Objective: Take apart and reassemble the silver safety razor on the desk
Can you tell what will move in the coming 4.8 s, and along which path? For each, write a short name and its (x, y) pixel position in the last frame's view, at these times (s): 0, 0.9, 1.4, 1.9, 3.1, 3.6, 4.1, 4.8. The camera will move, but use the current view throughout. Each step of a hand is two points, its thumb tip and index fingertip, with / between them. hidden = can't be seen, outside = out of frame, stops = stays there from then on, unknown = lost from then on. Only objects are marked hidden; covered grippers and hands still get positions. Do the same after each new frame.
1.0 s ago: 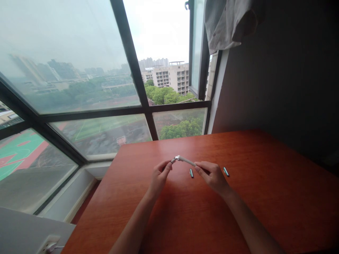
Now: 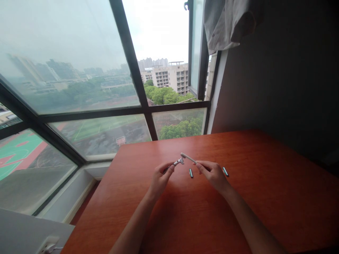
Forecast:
white toothbrush: (197, 164) (194, 166) (194, 166) (195, 166) (203, 162) (217, 171) (217, 171) (220, 170)
right hand: (197, 165)/(193, 166) (195, 165)/(191, 171) (195, 165)/(190, 171) (195, 165)/(191, 170) (202, 160)/(199, 165) (214, 165)/(214, 168) (215, 166)/(216, 168) (217, 166)/(217, 167)

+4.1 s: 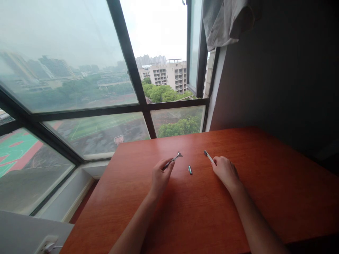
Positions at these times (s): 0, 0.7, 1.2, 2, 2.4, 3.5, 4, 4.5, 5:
silver razor handle: (172, 161) (172, 160) (172, 161) (173, 161) (181, 165) (182, 166) stops
razor blade cartridge: (190, 169) (190, 169) (190, 169) (192, 167) (192, 161) (192, 163) (194, 163) stops
left hand: (174, 163)/(175, 160) (175, 163)/(175, 160) (174, 163)/(175, 159) (175, 163)/(176, 160) (182, 168)/(184, 168) (184, 169)/(186, 169) stops
right hand: (213, 163)/(214, 164) (215, 163)/(215, 163) (197, 168)/(194, 161) (194, 171)/(192, 169) (195, 165)/(192, 156) (194, 170)/(190, 158) (197, 169)/(193, 157) (196, 172)/(192, 157) (197, 173)/(193, 157)

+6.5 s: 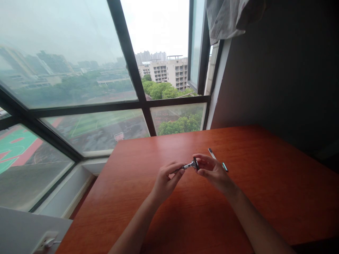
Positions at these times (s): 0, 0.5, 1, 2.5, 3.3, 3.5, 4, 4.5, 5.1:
silver razor handle: (184, 167) (184, 168) (185, 168) (183, 167) (182, 166) (181, 166) (183, 169) (206, 160) (211, 162)
razor blade cartridge: (196, 164) (196, 164) (197, 165) (195, 164) (193, 162) (193, 161) (185, 152) (201, 144) (205, 153)
right hand: (197, 173)/(194, 157) (198, 173)/(194, 157) (199, 175)/(194, 158) (196, 172)/(193, 157) (195, 169)/(192, 157) (195, 167)/(192, 156) (189, 166)/(187, 165) (204, 155)/(202, 155) (209, 160)/(209, 160)

